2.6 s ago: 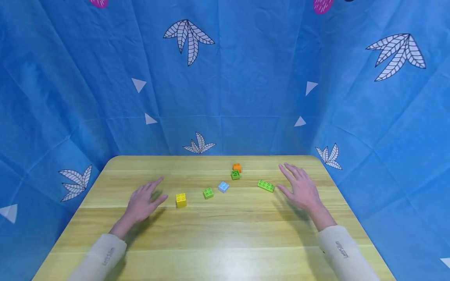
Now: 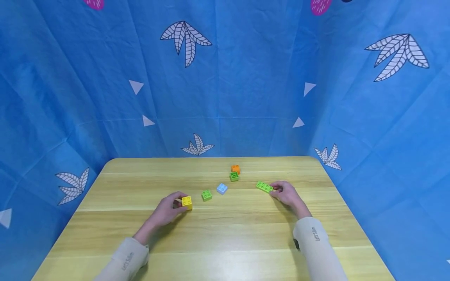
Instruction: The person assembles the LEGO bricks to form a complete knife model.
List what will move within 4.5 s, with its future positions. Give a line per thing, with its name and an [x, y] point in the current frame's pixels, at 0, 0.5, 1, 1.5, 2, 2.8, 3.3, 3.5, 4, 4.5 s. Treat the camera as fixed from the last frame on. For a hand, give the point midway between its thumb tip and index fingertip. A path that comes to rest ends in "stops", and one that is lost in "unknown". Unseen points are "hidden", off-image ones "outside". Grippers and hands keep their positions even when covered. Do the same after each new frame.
yellow square brick: [187, 203] [202, 208] [217, 219] [224, 226] [225, 229] stops
left hand: [191, 202] [206, 208] [221, 219] [227, 226] [228, 230] stops

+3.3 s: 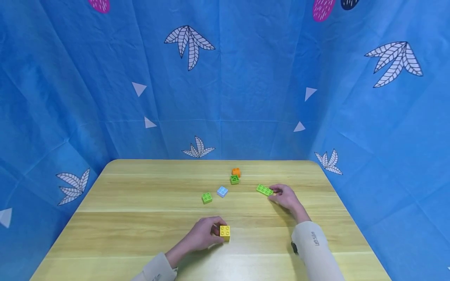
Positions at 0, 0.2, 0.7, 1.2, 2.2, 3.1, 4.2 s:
long lime green plate: [265, 190] [265, 190] [265, 190] [265, 191] [261, 195] [248, 212] [236, 222]
right hand: [271, 192] [270, 192] [271, 192] [271, 193] [268, 197] [255, 212] [244, 222]

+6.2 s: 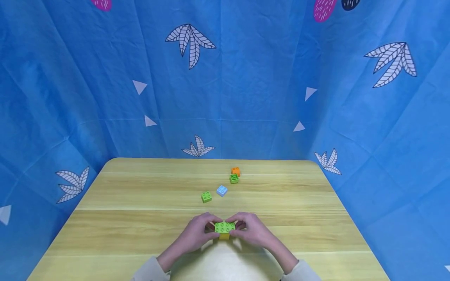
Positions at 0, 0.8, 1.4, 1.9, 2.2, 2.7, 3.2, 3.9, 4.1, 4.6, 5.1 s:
left hand: [223, 228] [223, 229] [223, 230] [223, 230] [223, 231] [223, 231] [224, 231] [221, 228] [214, 212] [208, 193] [210, 194]

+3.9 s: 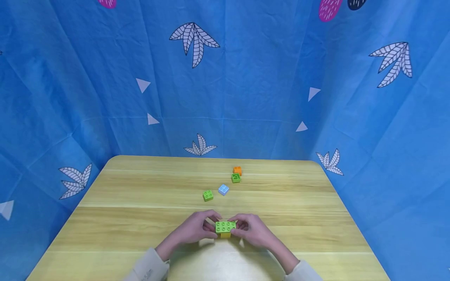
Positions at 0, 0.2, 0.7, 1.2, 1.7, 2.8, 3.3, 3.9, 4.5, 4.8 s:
lime green square brick: [208, 195] [208, 195] [208, 195] [209, 195] [209, 195] [215, 204] [219, 213] [223, 221] stops
left hand: [222, 226] [216, 211] [210, 192] [212, 193] [213, 195] [219, 202] [223, 211] [228, 219] [229, 222] [230, 222]

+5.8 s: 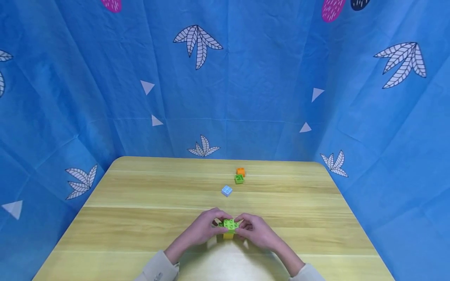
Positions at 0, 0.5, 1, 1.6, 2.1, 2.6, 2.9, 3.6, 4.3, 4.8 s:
left hand: [232, 223] [232, 223] [232, 224] [232, 224] [232, 224] [232, 224] [232, 224] [233, 216] [229, 184] [230, 187]

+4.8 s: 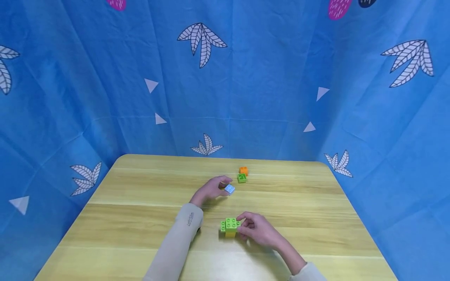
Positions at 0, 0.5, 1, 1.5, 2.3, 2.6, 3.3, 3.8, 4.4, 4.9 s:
light blue square brick: [230, 189] [231, 191] [231, 190] [235, 190] [231, 199] [230, 207] [231, 218] stops
left hand: [233, 186] [233, 190] [234, 189] [237, 190] [234, 200] [233, 207] [234, 217] [236, 220] stops

